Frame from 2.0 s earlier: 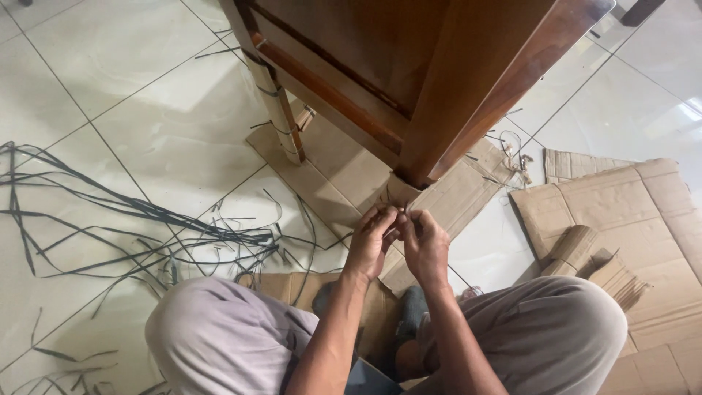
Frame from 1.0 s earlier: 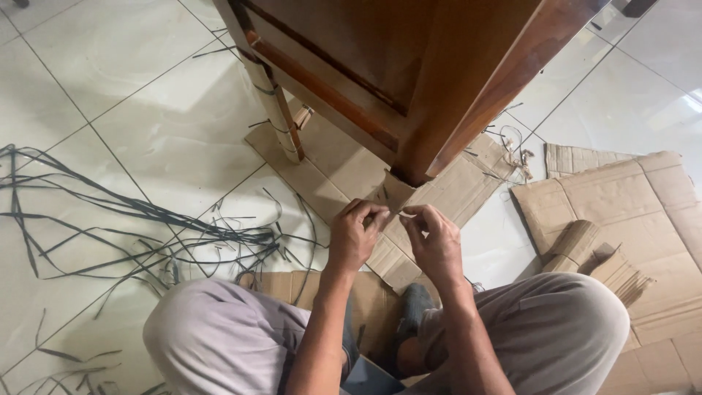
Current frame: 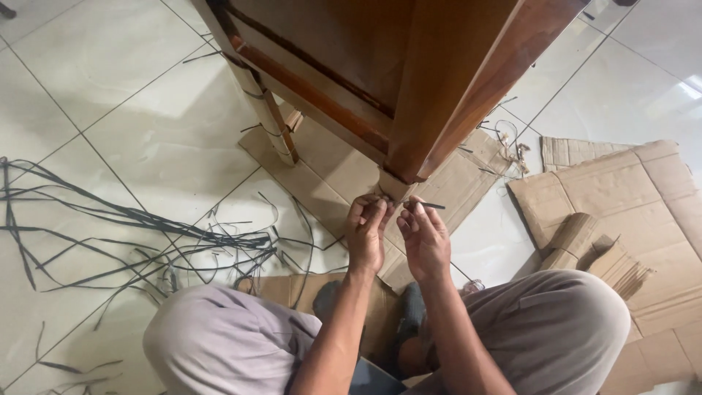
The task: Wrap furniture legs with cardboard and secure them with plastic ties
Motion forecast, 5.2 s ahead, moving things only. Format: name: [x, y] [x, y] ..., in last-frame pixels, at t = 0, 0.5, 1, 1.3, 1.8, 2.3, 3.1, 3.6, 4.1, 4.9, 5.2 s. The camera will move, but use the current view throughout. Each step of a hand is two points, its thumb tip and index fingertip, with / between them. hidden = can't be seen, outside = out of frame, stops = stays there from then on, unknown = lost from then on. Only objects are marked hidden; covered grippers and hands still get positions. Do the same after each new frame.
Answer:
left hand: [384, 199]/[377, 201] [373, 193]/[378, 199] [379, 186]/[379, 190] [377, 185]/[380, 191] [382, 194]/[385, 198] [401, 201]/[403, 197] [403, 202]/[409, 201] [400, 202]/[403, 202] [398, 202]/[401, 202] [396, 206]/[396, 204] [395, 204]/[395, 204]
right hand: [420, 208]/[415, 197] [440, 198]/[432, 198] [429, 180]/[428, 184] [428, 171]/[427, 174] [423, 197]/[421, 189] [404, 209]/[407, 204] [409, 209]/[408, 212] [409, 204]/[417, 203] [407, 207]/[405, 203] [404, 205]/[401, 204] [401, 206]/[399, 205]

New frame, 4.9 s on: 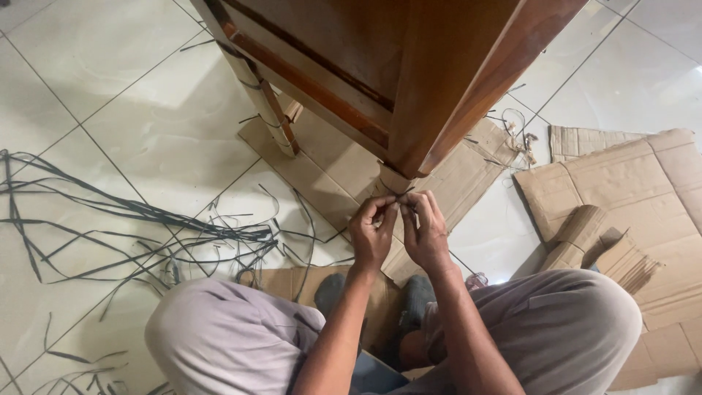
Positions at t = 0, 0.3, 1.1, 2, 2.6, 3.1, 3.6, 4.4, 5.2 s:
black plastic tie: hidden hidden hidden hidden hidden hidden [329, 256] [296, 249] [345, 248]
left hand: [395, 203]/[394, 202] [393, 202]/[393, 201] [389, 197]/[389, 198] [393, 195]/[391, 198] [378, 201]/[378, 202] [335, 252]/[330, 242] [320, 257]/[319, 251] [282, 222]/[282, 220] [337, 262]/[344, 252]
right hand: [402, 203]/[399, 201] [400, 204]/[398, 203] [423, 200]/[428, 196] [428, 195]/[428, 198] [435, 198]/[430, 201] [385, 232]/[385, 237] [376, 244]/[377, 248] [363, 238]/[363, 241] [351, 253]/[353, 249]

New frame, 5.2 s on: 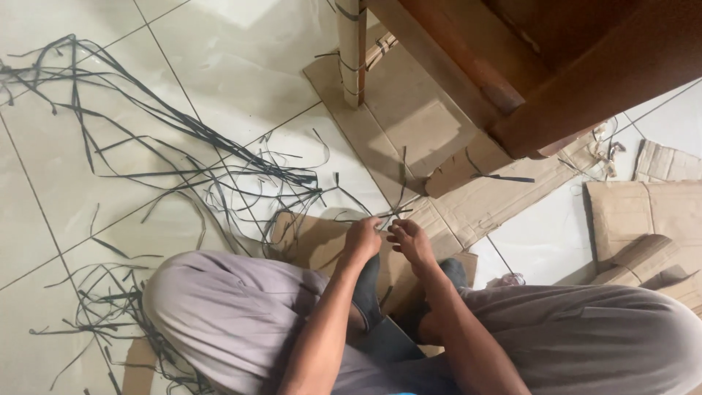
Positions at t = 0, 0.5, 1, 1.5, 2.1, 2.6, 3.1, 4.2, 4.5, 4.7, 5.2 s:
black plastic tie: [386, 219] [383, 224] [390, 216] [408, 206] [434, 195] [432, 193] [452, 200] [446, 208] [452, 206] [455, 207] [477, 169]
left hand: [374, 231]/[383, 224] [360, 230]/[362, 230] [349, 213]/[355, 197] [391, 195]/[394, 196] [381, 201]/[384, 197] [423, 217]/[414, 193] [425, 209]/[426, 220] [436, 203]/[432, 210] [438, 203]/[436, 209] [441, 202]/[439, 208] [427, 174]/[424, 172]
right hand: [392, 225]/[393, 222] [400, 223]/[399, 223] [402, 227]/[401, 227] [417, 210]/[421, 200] [486, 196]/[477, 198] [463, 202]/[453, 206] [478, 206]/[487, 199] [450, 214]/[452, 215] [462, 215]/[461, 211] [464, 216]/[462, 212] [541, 204]/[546, 207]

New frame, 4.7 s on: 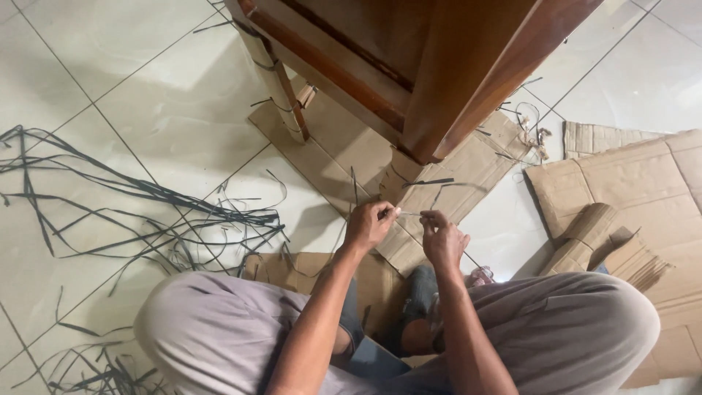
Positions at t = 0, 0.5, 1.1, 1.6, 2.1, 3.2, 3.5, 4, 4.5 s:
black plastic tie: [410, 213] [424, 174] [401, 165] [389, 167] [388, 177] [396, 209] [396, 211] [390, 220] [389, 215]
left hand: [393, 211]/[394, 218] [375, 188]/[373, 186] [390, 156]/[393, 152] [382, 159]/[378, 165] [392, 152]/[391, 162] [382, 197]/[385, 198] [385, 200]/[387, 200] [391, 205]/[390, 208] [396, 207]/[394, 210]
right hand: [423, 219]/[421, 216] [491, 195]/[496, 196] [418, 166]/[416, 163] [424, 161]/[422, 160] [414, 162]/[413, 158] [412, 207]/[410, 207] [402, 214]/[399, 213] [394, 220]/[391, 220] [393, 226]/[389, 224]

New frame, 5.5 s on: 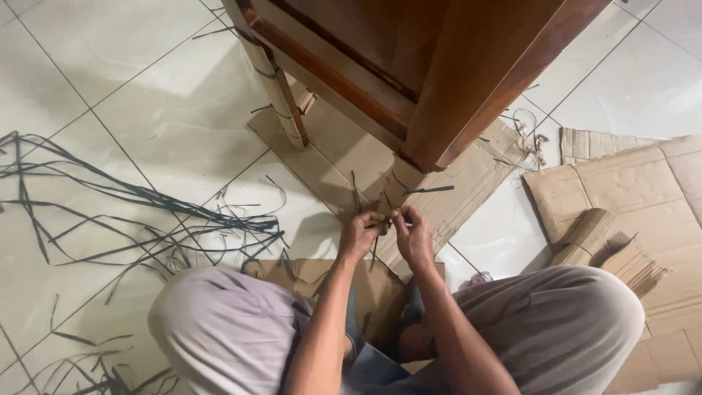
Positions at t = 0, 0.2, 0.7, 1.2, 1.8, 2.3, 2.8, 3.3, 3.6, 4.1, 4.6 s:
black plastic tie: [384, 223] [387, 221] [394, 221] [394, 217] [393, 220] [394, 215] [390, 220] [389, 216] [391, 217] [391, 215] [389, 209]
left hand: [383, 230]/[387, 220] [382, 226]/[386, 220] [390, 221]/[391, 220] [392, 217]/[393, 218] [394, 214]/[390, 217] [393, 216]/[393, 220] [386, 224]/[388, 229] [386, 213]/[386, 217] [389, 207]/[388, 208] [375, 202]/[384, 209] [381, 210]/[387, 215]
right hand: [393, 213]/[393, 219] [392, 218]/[391, 222] [397, 235]/[398, 234] [405, 238]/[405, 237] [401, 240]/[403, 236] [398, 220]/[398, 222] [393, 227]/[390, 218] [392, 221]/[394, 220] [393, 222]/[394, 220] [397, 217]/[394, 223] [391, 218]/[394, 224]

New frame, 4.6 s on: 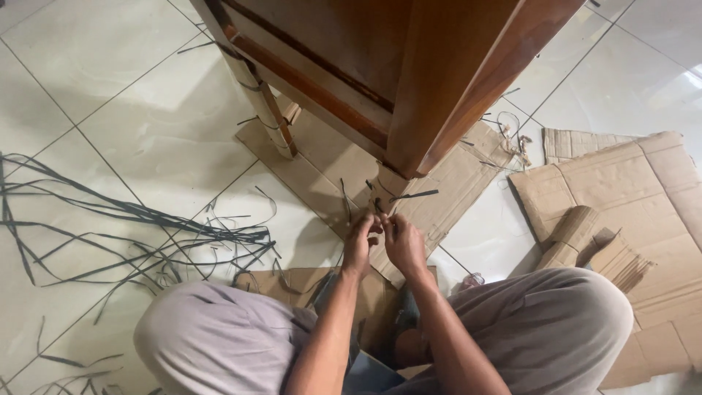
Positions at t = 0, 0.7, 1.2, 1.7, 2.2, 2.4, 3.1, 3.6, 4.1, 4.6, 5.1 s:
left hand: [372, 215]/[378, 220] [374, 220]/[375, 225] [363, 202]/[363, 205] [348, 191]/[349, 199] [356, 175]/[359, 187] [359, 167]/[363, 184] [351, 181]/[355, 194] [355, 194]/[356, 205] [364, 200]/[363, 207] [359, 197]/[365, 201] [375, 206]/[374, 212]
right hand: [382, 223]/[385, 229] [389, 226]/[390, 223] [398, 215]/[397, 217] [415, 211]/[408, 218] [411, 194]/[414, 208] [415, 183]/[417, 200] [413, 190]/[413, 204] [388, 218]/[388, 215] [382, 215]/[379, 209] stops

